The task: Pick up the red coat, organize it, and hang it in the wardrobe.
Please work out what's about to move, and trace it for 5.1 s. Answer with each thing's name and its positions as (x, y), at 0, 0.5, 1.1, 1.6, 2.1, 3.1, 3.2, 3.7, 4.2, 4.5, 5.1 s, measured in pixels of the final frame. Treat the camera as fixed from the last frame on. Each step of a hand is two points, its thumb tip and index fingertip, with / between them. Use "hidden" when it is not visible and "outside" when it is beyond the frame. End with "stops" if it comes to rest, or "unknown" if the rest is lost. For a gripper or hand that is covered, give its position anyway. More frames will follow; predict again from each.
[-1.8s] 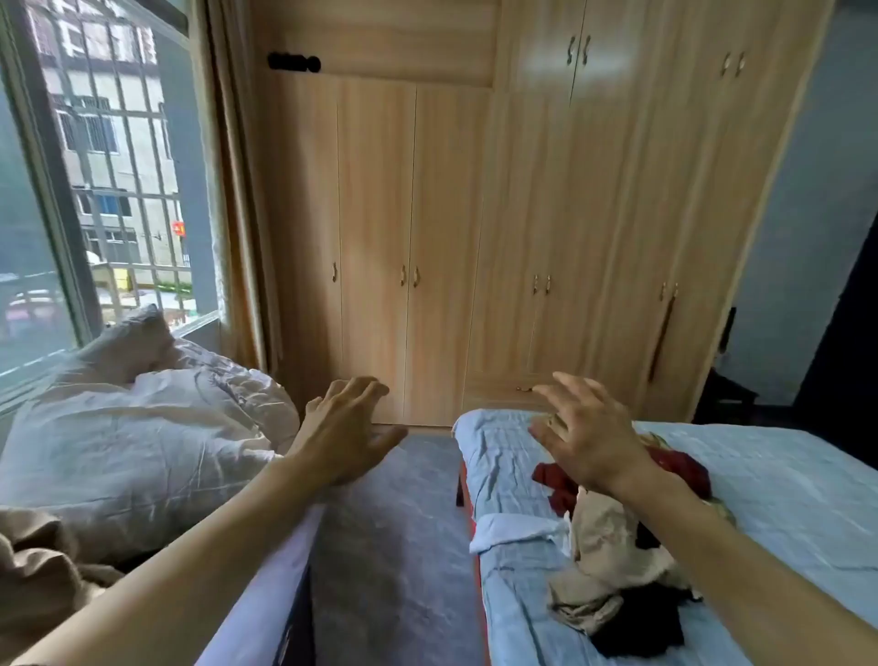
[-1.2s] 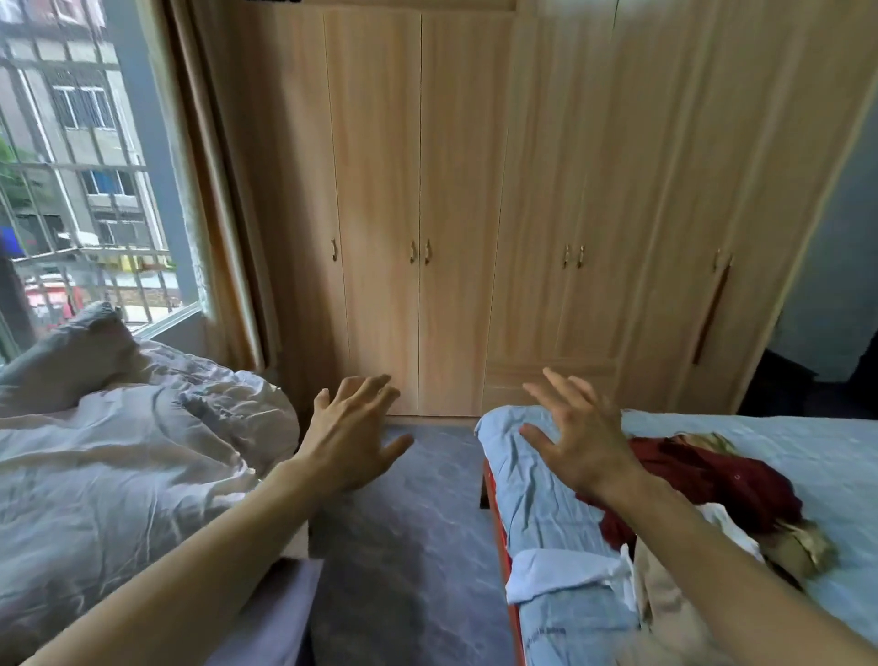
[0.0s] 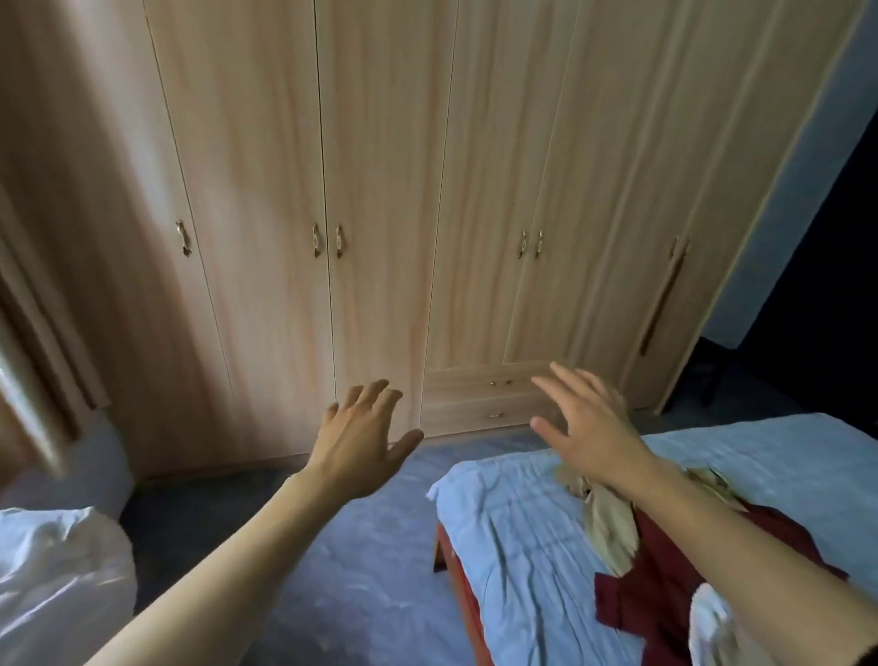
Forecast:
red patterned coat on an orange hanger: (665, 584) (665, 584) (665, 584) (665, 584) (665, 584) (665, 584) (665, 584) (665, 584) (665, 584) (700, 534) (711, 530)
left hand: (422, 428)/(400, 388) (461, 355)/(451, 332) (558, 339)/(559, 325) (606, 362)/(617, 355) (655, 386)/(673, 376) (677, 420)/(686, 412) (680, 421)/(688, 414) (705, 446)/(707, 439) (694, 486)/(691, 480) (679, 503)/(681, 496) (686, 501)/(687, 495)
right hand: (533, 416)/(535, 374) (526, 351)/(533, 325) (619, 352)/(636, 338) (668, 389)/(702, 383) (727, 437)/(773, 436) (750, 460)/(785, 455) (752, 457)/(784, 456) (761, 472)/(787, 473) (754, 498)/(753, 488) (741, 523)/(728, 498) (751, 507)/(747, 504)

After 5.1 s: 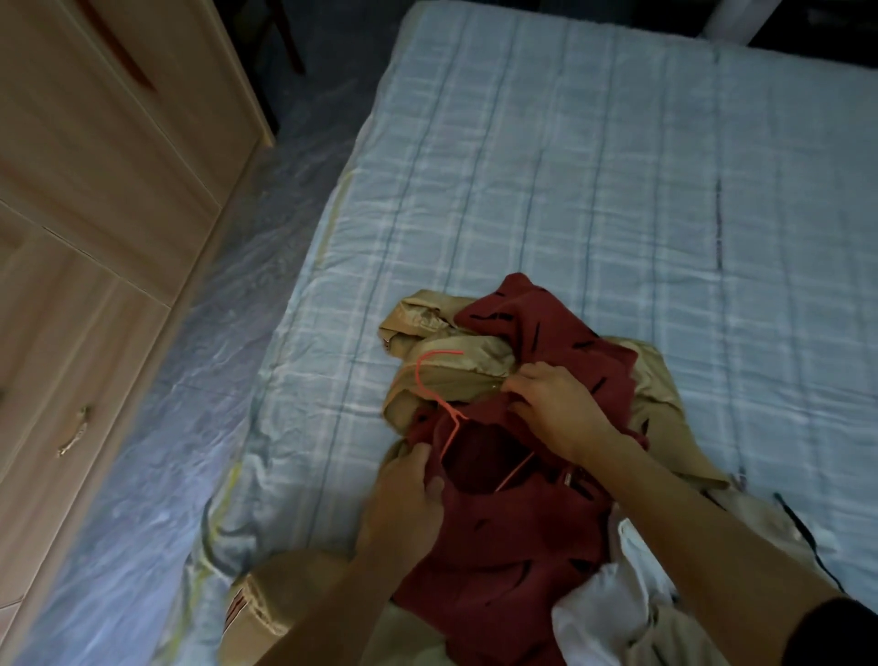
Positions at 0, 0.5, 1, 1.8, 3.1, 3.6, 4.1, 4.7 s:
red patterned coat on an orange hanger: (508, 529) (529, 665) hidden hidden hidden hidden hidden hidden
left hand: (436, 481)/(425, 446) (440, 526)/(484, 461) unknown
right hand: (511, 397)/(500, 387) (676, 462)/(667, 442) unknown

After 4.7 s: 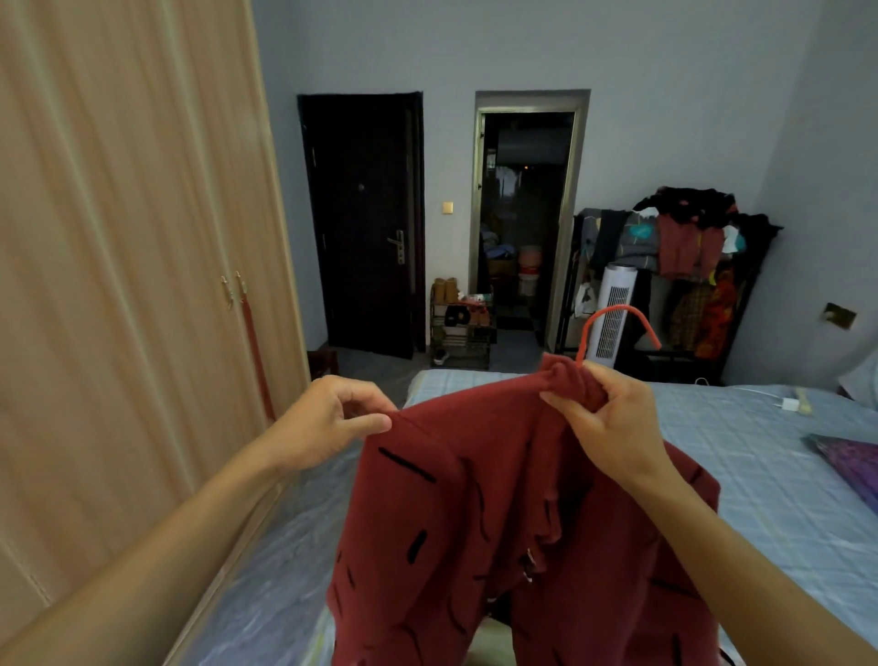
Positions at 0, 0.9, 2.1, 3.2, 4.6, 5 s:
red patterned coat on an orange hanger: (508, 522) (512, 546) (550, 578) (541, 547) (503, 542) (504, 548)
left hand: (392, 420)/(402, 419) (484, 401)/(488, 413) (556, 423)/(548, 400) (504, 385)/(496, 375) (463, 397)/(467, 386) (461, 393)/(467, 390)
right hand: (542, 388)/(561, 395) (545, 398)/(559, 404) (549, 436)/(553, 364) (645, 485)/(671, 482) (652, 430)/(642, 426) (629, 442)/(631, 423)

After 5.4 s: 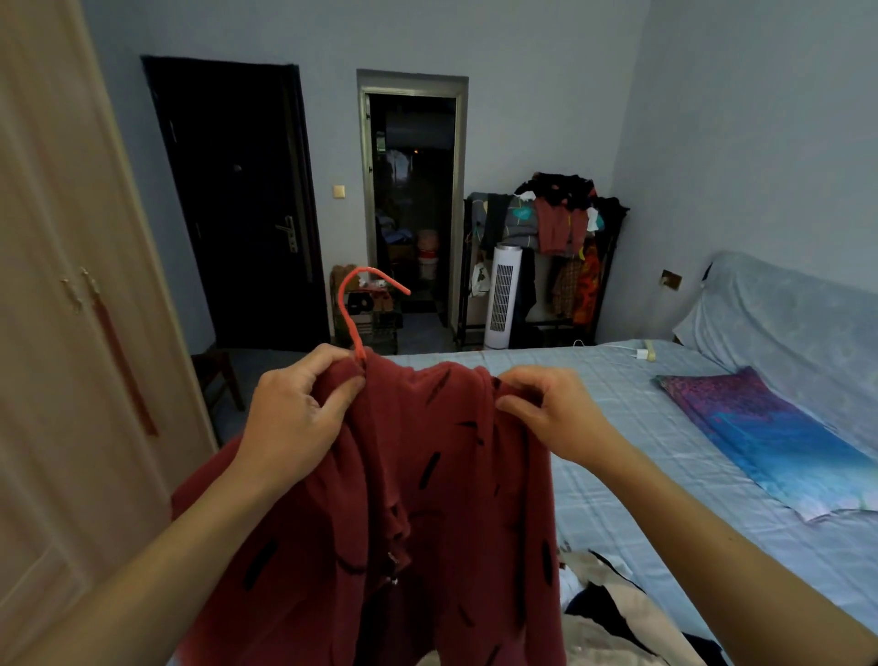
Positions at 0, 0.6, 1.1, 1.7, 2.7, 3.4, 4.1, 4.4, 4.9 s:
red patterned coat on an orange hanger: (405, 508) (375, 523) (309, 571) outside hidden hidden hidden hidden hidden
left hand: (361, 377)/(365, 366) (349, 385)/(339, 362) (280, 423)/(288, 390) outside unknown
right hand: (497, 401)/(491, 401) (408, 408)/(385, 368) (325, 412)/(335, 396) outside/(90, 627) unknown

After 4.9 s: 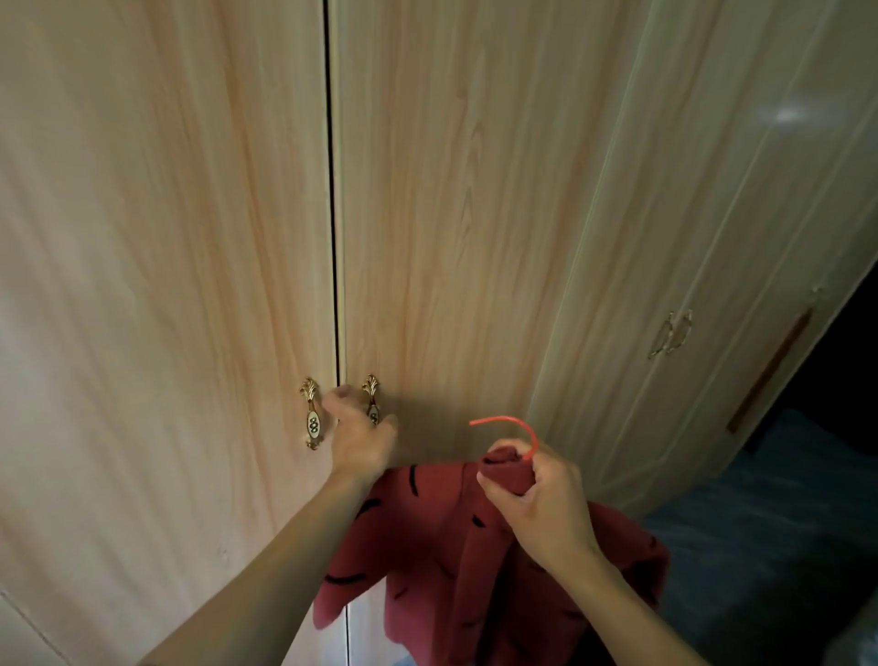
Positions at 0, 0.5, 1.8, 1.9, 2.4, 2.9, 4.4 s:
red patterned coat on an orange hanger: (466, 563) outside outside outside outside outside (353, 594)
right-hinged wooden wardrobe door: (453, 288) (552, 324) outside stops
left-hinged wooden wardrobe door: (165, 316) (165, 316) (165, 316) (165, 316) (165, 316) (165, 316) (99, 229)
left hand: (387, 422)/(356, 396) (454, 524)/(430, 462) (803, 605)/(802, 550) (817, 638)/(849, 608) outside outside/(563, 641) (308, 553)/(280, 528)
right hand: (481, 477)/(489, 457) (598, 591)/(607, 567) outside outside outside outside/(580, 663) (310, 320)/(332, 276)

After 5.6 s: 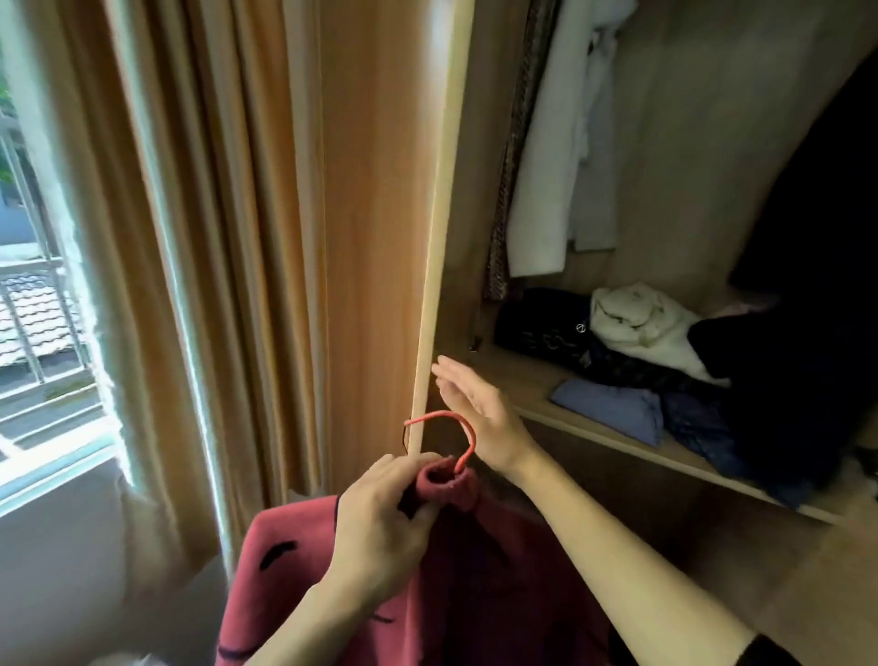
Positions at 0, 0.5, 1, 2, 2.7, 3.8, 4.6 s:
red patterned coat on an orange hanger: (439, 584) (356, 563) (412, 549) (738, 381) (748, 242) (840, 104) outside
left-hinged wooden wardrobe door: (453, 247) (440, 238) (439, 209) (439, 209) (439, 209) hidden hidden
left hand: (445, 494)/(446, 464) (382, 462)/(376, 429) (427, 447)/(427, 413) (704, 285)/(728, 271) (757, 139)/(762, 130) outside outside
right hand: (437, 386)/(438, 360) (401, 360)/(386, 353) (453, 404)/(449, 387) (798, 299)/(807, 297) (833, 134)/(839, 131) outside outside

